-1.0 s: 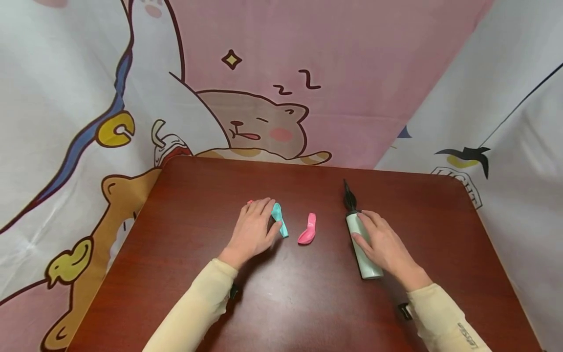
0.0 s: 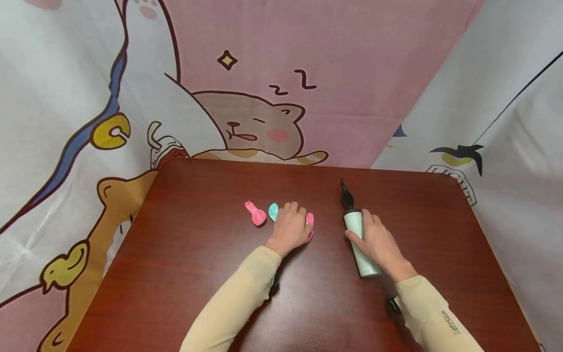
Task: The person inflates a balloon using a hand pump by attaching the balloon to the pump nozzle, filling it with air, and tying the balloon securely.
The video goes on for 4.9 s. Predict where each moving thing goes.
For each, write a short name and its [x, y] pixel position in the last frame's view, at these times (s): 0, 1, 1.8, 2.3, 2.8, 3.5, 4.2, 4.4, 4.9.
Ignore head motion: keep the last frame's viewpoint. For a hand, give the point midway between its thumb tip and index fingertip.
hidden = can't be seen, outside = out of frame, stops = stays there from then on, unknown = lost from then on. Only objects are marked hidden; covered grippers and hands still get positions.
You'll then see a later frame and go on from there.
pink balloon: [310, 224] [310, 218] [276, 203] [267, 198] [265, 194] [267, 191] [270, 190] [270, 189] [265, 188]
mint green hand pump with black nozzle: [360, 237] [350, 238] [329, 241] [320, 246] [319, 250] [315, 250] [310, 249] [308, 249] [301, 253]
left hand: [312, 221] [313, 223] [285, 203] [273, 194] [270, 190] [272, 189] [273, 193] [276, 194] [281, 192]
right hand: [364, 221] [354, 222] [331, 229] [320, 236] [318, 241] [315, 241] [310, 238] [309, 237] [302, 240]

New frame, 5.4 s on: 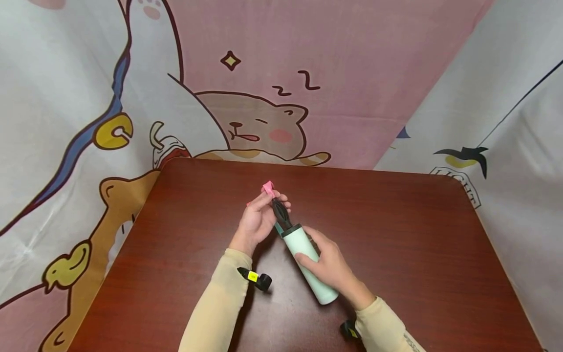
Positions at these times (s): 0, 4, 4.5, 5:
pink balloon: [267, 188] hidden [216, 146] [204, 147]
right hand: [306, 241] [306, 246] [308, 252] [311, 255]

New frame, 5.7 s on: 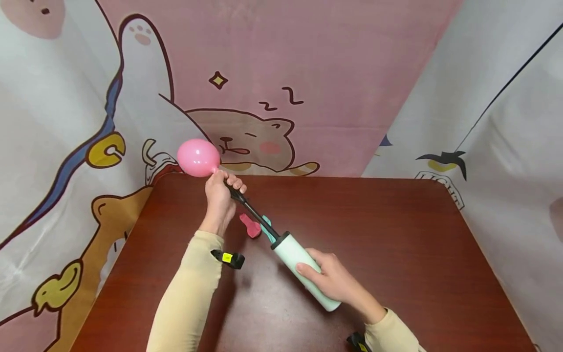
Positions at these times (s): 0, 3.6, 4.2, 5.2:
pink balloon: [199, 157] [227, 163] [231, 166] [230, 155]
mint green hand pump with black nozzle: [298, 262] [292, 251] [295, 256] [314, 266]
left hand: [236, 177] [258, 190] [270, 195] [257, 190]
right hand: [303, 261] [293, 247] [289, 240] [307, 253]

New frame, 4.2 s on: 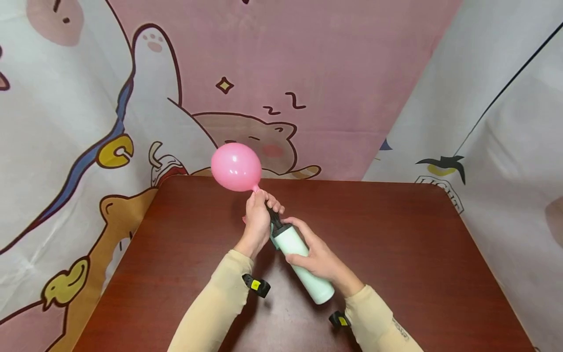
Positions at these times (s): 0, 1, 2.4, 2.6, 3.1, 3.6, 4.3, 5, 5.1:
pink balloon: [236, 167] [234, 157] [267, 187] [269, 190] [275, 194] [284, 195] [298, 198] [294, 202] [294, 201]
mint green hand pump with black nozzle: [297, 253] [316, 264] [341, 236] [342, 234] stops
left hand: [273, 195] [260, 191] [278, 222] [281, 225] [286, 229] [294, 232] [306, 241] [292, 238] [293, 236]
right hand: [291, 240] [309, 253] [341, 221] [343, 219] [349, 208] [322, 221] [296, 224] [317, 228] [311, 230]

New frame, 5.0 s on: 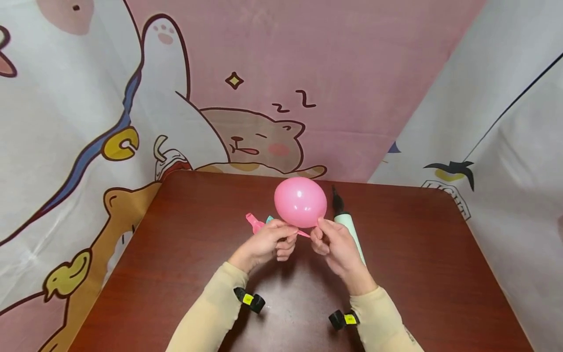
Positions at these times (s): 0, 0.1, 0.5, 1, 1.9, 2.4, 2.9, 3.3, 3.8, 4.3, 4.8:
pink balloon: [301, 202] [301, 201] [311, 198] [318, 189] [312, 188] [315, 184] [339, 187] [301, 196] [307, 189] [295, 202] [310, 187]
left hand: [298, 239] [299, 236] [314, 230] [318, 230] [310, 228] [310, 235] [304, 236] [297, 226] [313, 234] [304, 234] [315, 230]
right hand: [324, 229] [318, 231] [318, 229] [315, 208] [309, 220] [318, 213] [329, 203] [311, 210] [317, 202] [314, 206] [322, 202]

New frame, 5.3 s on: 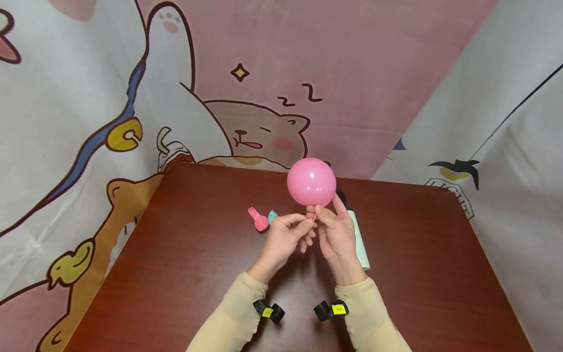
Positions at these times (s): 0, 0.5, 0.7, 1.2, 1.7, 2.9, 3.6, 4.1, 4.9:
left hand: [321, 224] [318, 222] [316, 224] [315, 233] [317, 224] [291, 216] [316, 218] [320, 222] [313, 210]

